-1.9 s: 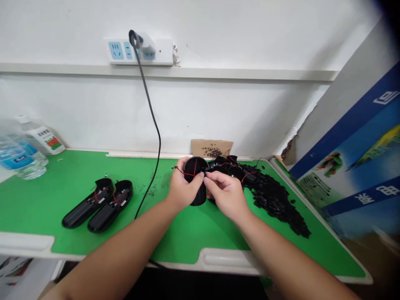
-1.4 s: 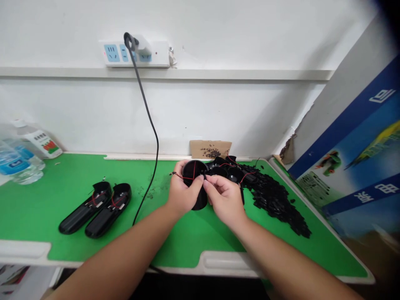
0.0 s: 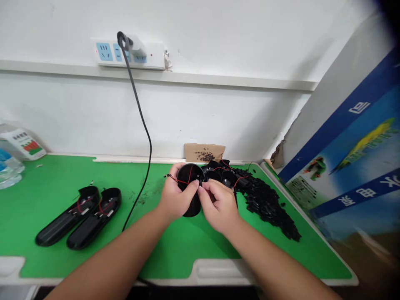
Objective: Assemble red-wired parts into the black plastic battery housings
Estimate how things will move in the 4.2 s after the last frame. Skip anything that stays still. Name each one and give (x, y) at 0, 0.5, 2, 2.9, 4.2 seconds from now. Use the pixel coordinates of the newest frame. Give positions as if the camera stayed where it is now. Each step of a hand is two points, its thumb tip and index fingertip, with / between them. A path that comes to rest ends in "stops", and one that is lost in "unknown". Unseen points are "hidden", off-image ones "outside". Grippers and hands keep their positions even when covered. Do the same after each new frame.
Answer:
black plastic battery housing with red wires: (191, 188) (191, 188) (195, 194) (190, 196) (201, 191)
left hand: (197, 180)/(190, 168) (197, 181)/(189, 168) (200, 186)/(193, 175) (203, 184)/(193, 179) (209, 195)/(209, 177)
right hand: (201, 189)/(200, 197) (201, 189)/(199, 195) (204, 192)/(207, 205) (202, 182)/(205, 204) (214, 188)/(203, 166)

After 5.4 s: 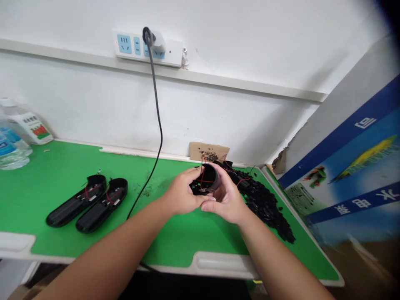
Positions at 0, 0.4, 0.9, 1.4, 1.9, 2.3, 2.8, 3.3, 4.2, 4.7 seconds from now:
left hand: (215, 198)/(214, 174) (216, 199)/(215, 176) (212, 194)/(209, 169) (217, 196)/(208, 170) (220, 198)/(208, 173) (218, 198)/(207, 172) (219, 200)/(208, 172) (217, 196)/(206, 170) (206, 188)/(197, 166) (204, 185)/(206, 171)
right hand: (202, 206)/(208, 166) (202, 208)/(209, 167) (209, 190)/(210, 163) (215, 183)/(204, 168) (215, 180)/(205, 172) (216, 176)/(206, 173) (217, 178)/(205, 172) (216, 174)/(204, 172) (205, 184)/(204, 189) (211, 185)/(207, 187)

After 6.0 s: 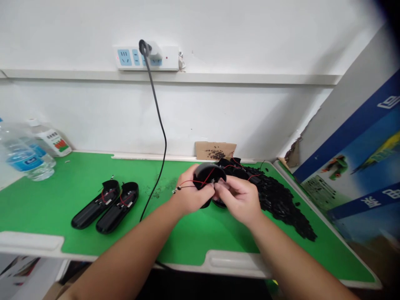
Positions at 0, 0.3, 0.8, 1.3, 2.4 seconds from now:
black plastic battery housing with red wires: (209, 182) (197, 178) (203, 181) (199, 180) (96, 206)
left hand: (212, 185)/(211, 172) (206, 173)/(201, 167) (212, 176)/(204, 168) (210, 176)/(203, 169) (107, 207)/(106, 202)
right hand: (215, 188)/(210, 185) (209, 188)/(204, 175) (212, 186)/(210, 168) (210, 187)/(209, 172) (129, 200)/(134, 196)

